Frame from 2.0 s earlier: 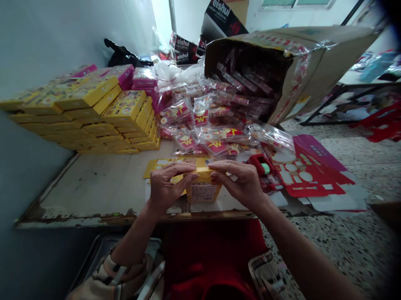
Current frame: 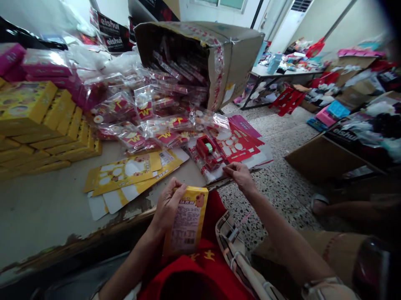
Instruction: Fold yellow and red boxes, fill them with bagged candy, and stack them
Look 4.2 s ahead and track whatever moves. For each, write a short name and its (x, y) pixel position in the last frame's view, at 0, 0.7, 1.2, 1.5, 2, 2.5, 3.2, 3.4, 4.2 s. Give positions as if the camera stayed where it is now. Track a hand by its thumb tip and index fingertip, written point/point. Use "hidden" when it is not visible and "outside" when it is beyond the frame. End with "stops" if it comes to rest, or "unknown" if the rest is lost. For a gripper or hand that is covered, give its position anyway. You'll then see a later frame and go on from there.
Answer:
yellow candy box: (187, 222) (190, 222) (55, 150) outside (8, 98) stops
yellow candy box: (122, 172) (122, 172) (122, 172) (122, 172) (129, 170) (129, 160) (169, 184) (173, 191) (169, 186)
left hand: (186, 185)/(181, 195) (210, 199)/(199, 193) (15, 161)/(28, 136) outside (139, 190)/(136, 162) (124, 162)/(124, 167) (169, 187)/(174, 187) (167, 192)/(172, 188) (161, 166)/(150, 161)
right hand: (221, 167)/(227, 172) (207, 193)/(211, 193) (190, 197)/(194, 202) unknown

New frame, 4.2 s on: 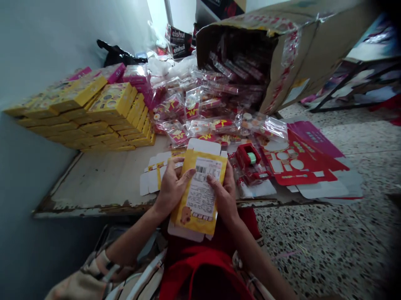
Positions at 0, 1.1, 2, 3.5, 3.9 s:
yellow candy box: (200, 190) (198, 222) (198, 231) (221, 231) (220, 241)
left hand: (196, 167)/(187, 159) (193, 191)/(193, 188) (194, 198)/(196, 197) (237, 182)/(233, 194) (248, 219)/(235, 202)
right hand: (211, 178)/(223, 157) (210, 190)/(208, 190) (211, 212)/(209, 200) (267, 202)/(262, 181) (237, 203)/(227, 189)

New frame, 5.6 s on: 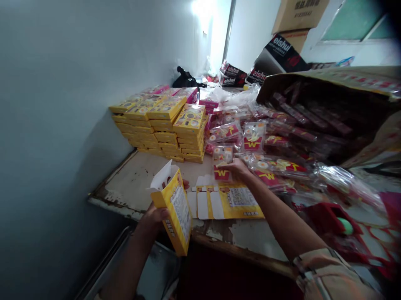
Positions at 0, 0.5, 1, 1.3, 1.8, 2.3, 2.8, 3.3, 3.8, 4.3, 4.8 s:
yellow candy box: (174, 208) (189, 199) (210, 199) (221, 200) (247, 208) (263, 227) (263, 211) (281, 228) (279, 234) (278, 232) (276, 229)
clear bag of candy: (222, 163) (244, 157) (265, 166) (266, 177) (379, 219) (268, 200) (268, 198) hidden hidden hidden hidden
left hand: (168, 210)/(179, 182) (201, 225)/(186, 177) unknown
right hand: (217, 163)/(224, 161) (234, 165)/(238, 171) (245, 189)/(259, 190) (248, 202)/(259, 207) outside/(391, 202) (333, 244)/(346, 199) (278, 213)/(282, 198) (299, 224)/(310, 210) (290, 229)/(282, 214) (290, 221)/(282, 211) (295, 234)/(284, 221)

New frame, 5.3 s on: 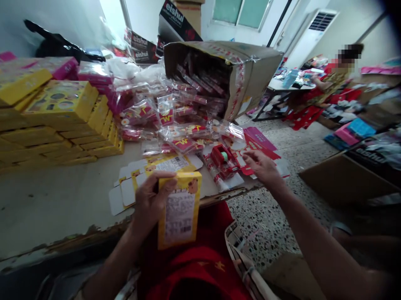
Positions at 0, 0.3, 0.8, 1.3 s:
yellow candy box: (180, 209) (193, 224) (199, 224) (209, 226)
left hand: (174, 180)/(173, 177) (189, 195)/(188, 195) (200, 187)/(194, 195) (216, 183)/(215, 194)
right hand: (241, 155)/(240, 154) (229, 164)/(231, 168) (239, 177)/(240, 181) (238, 197)/(240, 199)

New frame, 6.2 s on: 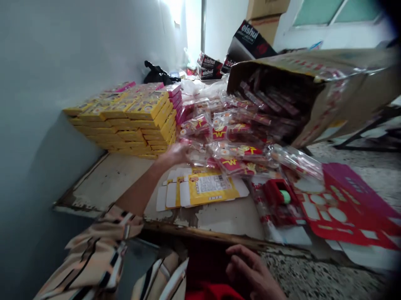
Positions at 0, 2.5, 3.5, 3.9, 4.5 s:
bunch of flat yellow box blanks: (206, 187) (193, 180) (233, 224) (230, 220) (233, 230)
single flat yellow box blank: hidden (183, 229) (191, 200) (189, 200) (162, 183)
right hand: (232, 255)/(226, 257) (199, 212)/(207, 198) (244, 242)/(248, 217) (242, 233)/(243, 215) (241, 233)/(241, 219)

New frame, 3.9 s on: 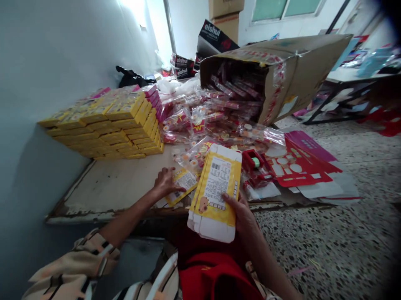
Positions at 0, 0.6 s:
bunch of flat yellow box blanks: (216, 192) (219, 200)
single flat yellow box blank: (180, 186) (151, 173)
left hand: (185, 191)/(176, 172) (141, 171)/(146, 174)

